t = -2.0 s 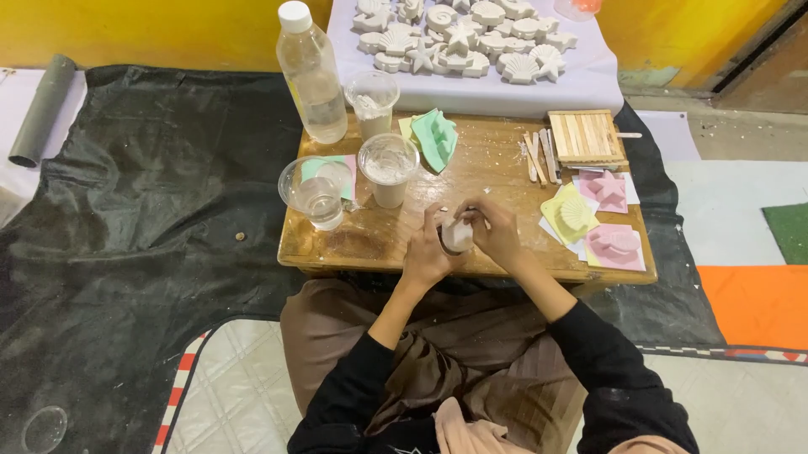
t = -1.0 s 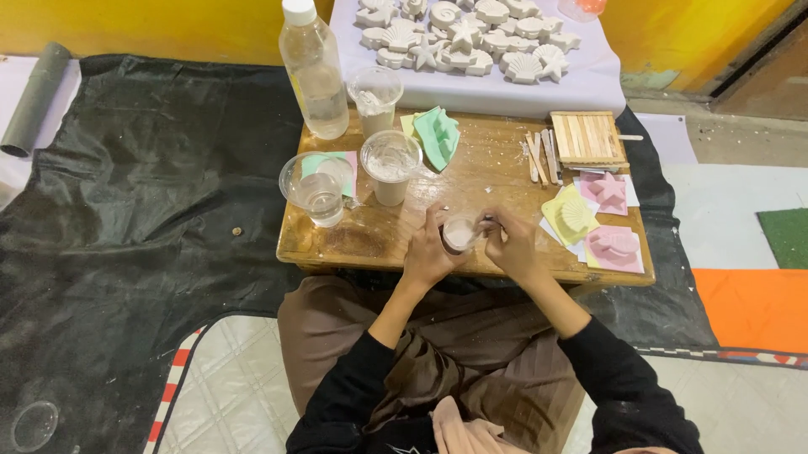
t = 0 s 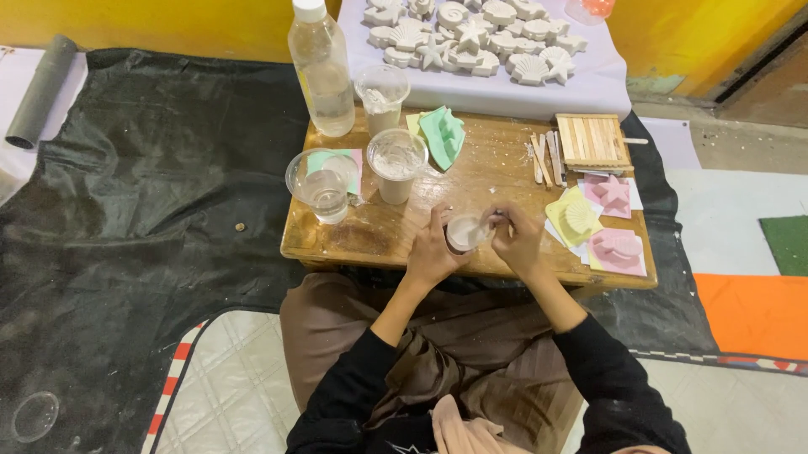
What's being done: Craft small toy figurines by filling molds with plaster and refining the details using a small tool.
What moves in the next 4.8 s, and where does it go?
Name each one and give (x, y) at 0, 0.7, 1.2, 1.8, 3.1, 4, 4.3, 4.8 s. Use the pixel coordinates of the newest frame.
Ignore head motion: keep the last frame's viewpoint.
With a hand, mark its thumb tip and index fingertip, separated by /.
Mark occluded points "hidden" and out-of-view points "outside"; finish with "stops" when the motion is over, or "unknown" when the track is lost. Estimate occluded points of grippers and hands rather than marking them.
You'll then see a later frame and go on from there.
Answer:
small clear plastic mixing cup: (465, 233) (464, 233) (454, 230) (411, 217) (414, 214) stops
thin stirring tool with dark tip: (485, 222) (476, 219) (474, 216) (437, 201) stops
clear plastic spoon: (417, 165) (417, 165) (417, 165) (414, 167) (458, 155) (442, 205) (439, 212) (410, 114)
left hand: (474, 253)/(453, 205) (478, 253)/(451, 207) (468, 247)/(442, 203) (425, 234)/(397, 190) (426, 235)/(402, 187) (429, 234)/(398, 175) (428, 235)/(397, 178) (424, 229)/(398, 185)
right hand: (496, 205)/(483, 217) (480, 210)/(477, 211) (483, 205)/(481, 210) (419, 191)/(420, 162) (494, 132)/(500, 114) (472, 191)/(481, 168) (460, 207)/(469, 190) (447, 113)/(445, 95)

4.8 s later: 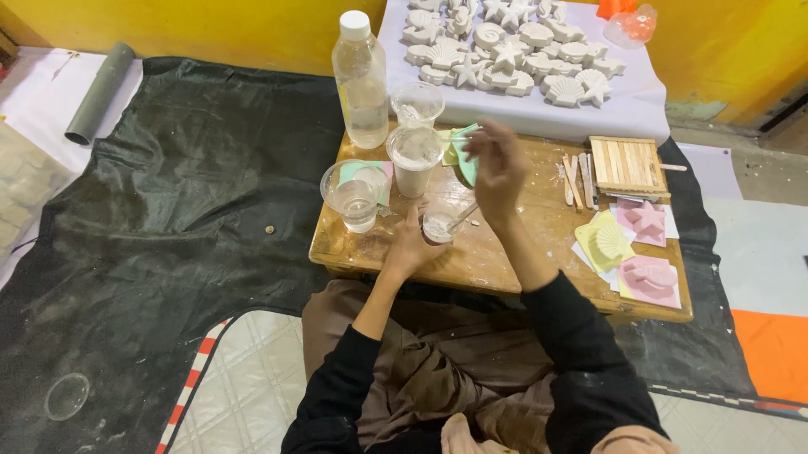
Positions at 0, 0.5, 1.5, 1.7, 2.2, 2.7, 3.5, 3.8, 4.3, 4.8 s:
small clear plastic mixing cup: (438, 226) (444, 232) (476, 246) stops
thin stirring tool with dark tip: (463, 217) (463, 217) (493, 238) (494, 240) (494, 244) (492, 239) (489, 229) (485, 238) stops
clear plastic spoon: (444, 135) (412, 113) stops
left hand: (450, 246)/(427, 201) (456, 251)/(438, 205) (485, 272)/(469, 227) stops
right hand: (482, 136)/(481, 119) (482, 185)/(490, 153) (509, 229)/(496, 230) (507, 231)/(492, 234) (498, 236)/(486, 243) (506, 225)/(495, 233) (495, 223)/(496, 221) (491, 234)/(487, 237) (485, 238)/(483, 239) (482, 241)/(481, 241)

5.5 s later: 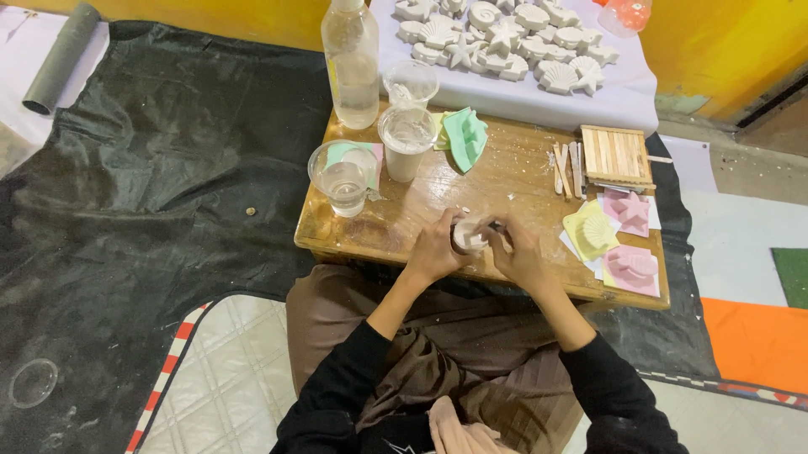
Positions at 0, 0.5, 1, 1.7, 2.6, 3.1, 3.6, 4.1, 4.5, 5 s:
right hand: (481, 225)/(477, 223) (485, 227)/(486, 224) (493, 228)/(492, 223) (496, 218)/(492, 217) (487, 217)/(482, 215) (484, 223)/(480, 227) (497, 218)/(488, 223) (499, 214)/(488, 220) (501, 215)/(487, 224) (493, 211)/(480, 217)

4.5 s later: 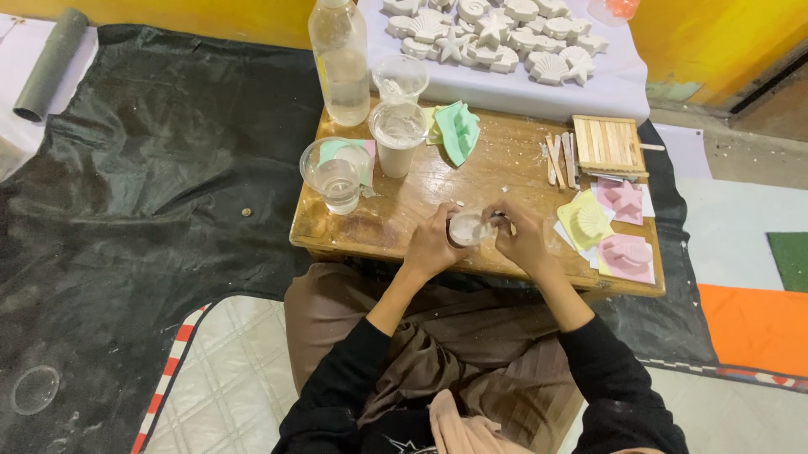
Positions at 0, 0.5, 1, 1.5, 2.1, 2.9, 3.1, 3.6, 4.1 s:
right hand: (494, 208)/(480, 217) (485, 204)/(473, 211) (488, 215)/(489, 212) (479, 225)/(481, 220) (472, 209)/(480, 210) (482, 210)/(491, 217) (485, 217)/(499, 222) (481, 211)/(489, 216) (477, 210)/(484, 214)

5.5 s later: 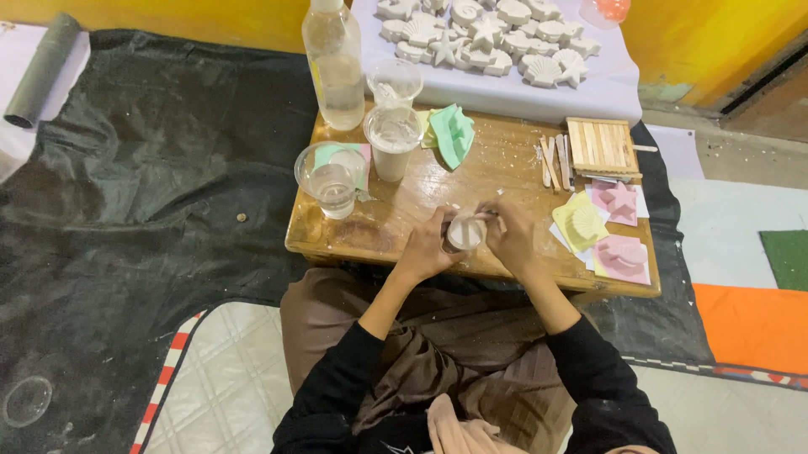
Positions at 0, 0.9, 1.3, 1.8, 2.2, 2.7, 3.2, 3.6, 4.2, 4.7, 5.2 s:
right hand: (480, 208)/(478, 214) (478, 211)/(494, 217) (473, 211)/(491, 218) (481, 211)/(494, 219) (477, 219)/(491, 224) (466, 209)/(478, 213) (479, 208)/(490, 214) (470, 215)/(480, 221) (483, 210)/(493, 215) (484, 208)/(491, 212) (555, 172)/(531, 181)

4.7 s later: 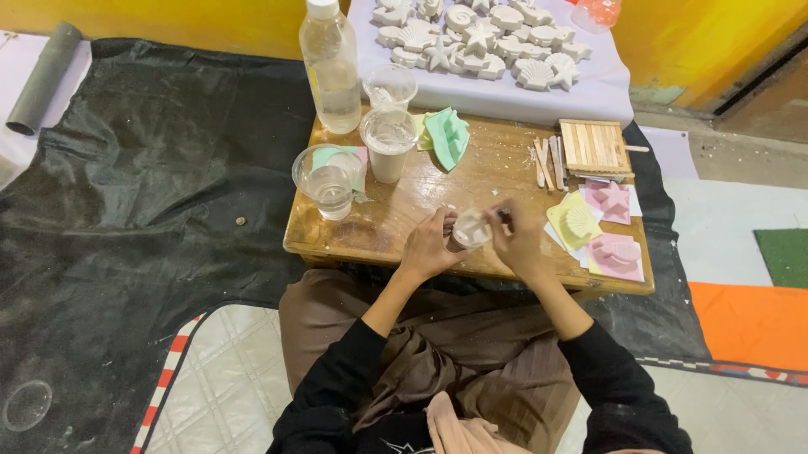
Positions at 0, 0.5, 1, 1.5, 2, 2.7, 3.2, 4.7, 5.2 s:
small clear plastic mixing cup: (471, 230) (469, 232) (460, 231) (459, 225) (459, 225) (455, 240) (446, 229) (458, 210) (466, 213)
thin stirring tool with dark tip: (490, 222) (491, 227) (491, 227) (491, 227) (491, 227) (487, 241) (486, 222) (514, 221) (512, 223)
green silicone mold: (447, 136) (447, 136) (442, 129) (488, 142) (490, 191) (499, 212) stops
left hand: (473, 257)/(457, 218) (453, 257)/(450, 212) (470, 256)/(457, 203) (460, 212)/(448, 190) (452, 186)/(452, 175) (464, 261)/(452, 231) (458, 256)/(454, 229) (430, 220)/(454, 199) (437, 204)/(462, 200)
right hand: (483, 210)/(490, 214) (552, 174)/(528, 182) (430, 158)/(449, 141) (510, 151)/(512, 149) (509, 192)/(506, 187) (484, 240)/(482, 237) (499, 224)/(492, 222) (519, 225)/(515, 221) (500, 221)/(497, 218)

